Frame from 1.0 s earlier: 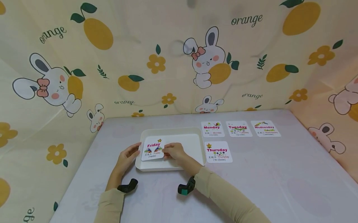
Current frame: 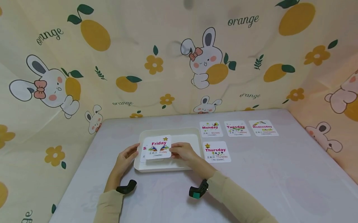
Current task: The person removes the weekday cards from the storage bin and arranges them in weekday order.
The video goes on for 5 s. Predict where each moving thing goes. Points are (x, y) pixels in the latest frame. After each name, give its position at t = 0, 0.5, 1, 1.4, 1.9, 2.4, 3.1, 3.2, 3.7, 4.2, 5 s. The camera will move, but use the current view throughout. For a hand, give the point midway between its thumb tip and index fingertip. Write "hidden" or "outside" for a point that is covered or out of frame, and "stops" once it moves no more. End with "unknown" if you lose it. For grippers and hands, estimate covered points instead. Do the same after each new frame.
Friday flashcard: (158, 147) (164, 148) (171, 147) (178, 145) (186, 144) (192, 144) (201, 144) (202, 143) (209, 142) (218, 142) (228, 145)
right hand: (172, 149) (178, 149) (186, 148) (193, 146) (202, 145) (207, 146) (216, 145) (217, 145) (224, 144) (232, 144) (241, 146)

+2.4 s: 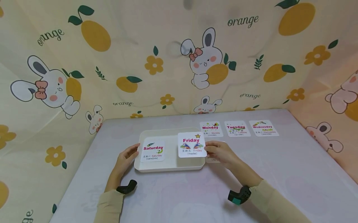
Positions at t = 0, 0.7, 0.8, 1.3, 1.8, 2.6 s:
Friday flashcard: (192, 144) (201, 144) (202, 143) (210, 142) (218, 142) (228, 145)
right hand: (207, 146) (216, 145) (217, 145) (224, 144) (232, 144) (242, 146)

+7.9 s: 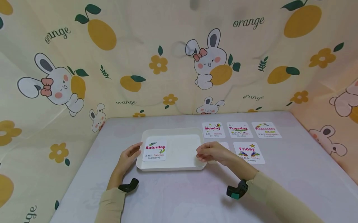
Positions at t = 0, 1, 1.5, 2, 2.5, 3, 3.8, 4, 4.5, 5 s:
right hand: (201, 152) (179, 151) (173, 151) (170, 151) (170, 149) (170, 149) (168, 149) (169, 149) (170, 148) (174, 148)

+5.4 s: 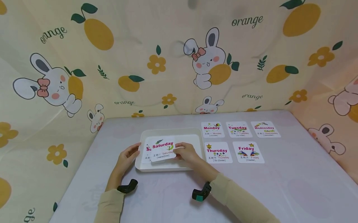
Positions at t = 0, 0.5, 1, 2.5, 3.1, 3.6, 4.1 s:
Saturday flashcard: (163, 149) (168, 150) (173, 148) (197, 144) (211, 144) (221, 143) (229, 142)
right hand: (177, 148) (181, 150) (187, 149) (212, 145) (225, 144) (234, 145) (243, 144)

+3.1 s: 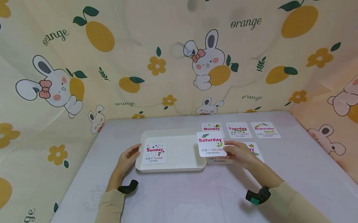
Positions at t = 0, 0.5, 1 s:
Saturday flashcard: (211, 144) (221, 143) (229, 143)
right hand: (225, 145) (234, 145) (243, 145)

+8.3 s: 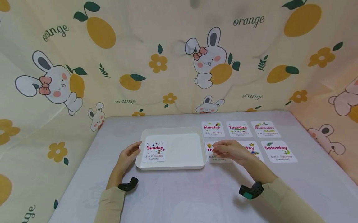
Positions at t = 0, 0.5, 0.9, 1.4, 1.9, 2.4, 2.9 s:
right hand: (216, 147) (202, 147) (193, 146) (185, 147) (178, 148) (173, 147) (170, 146)

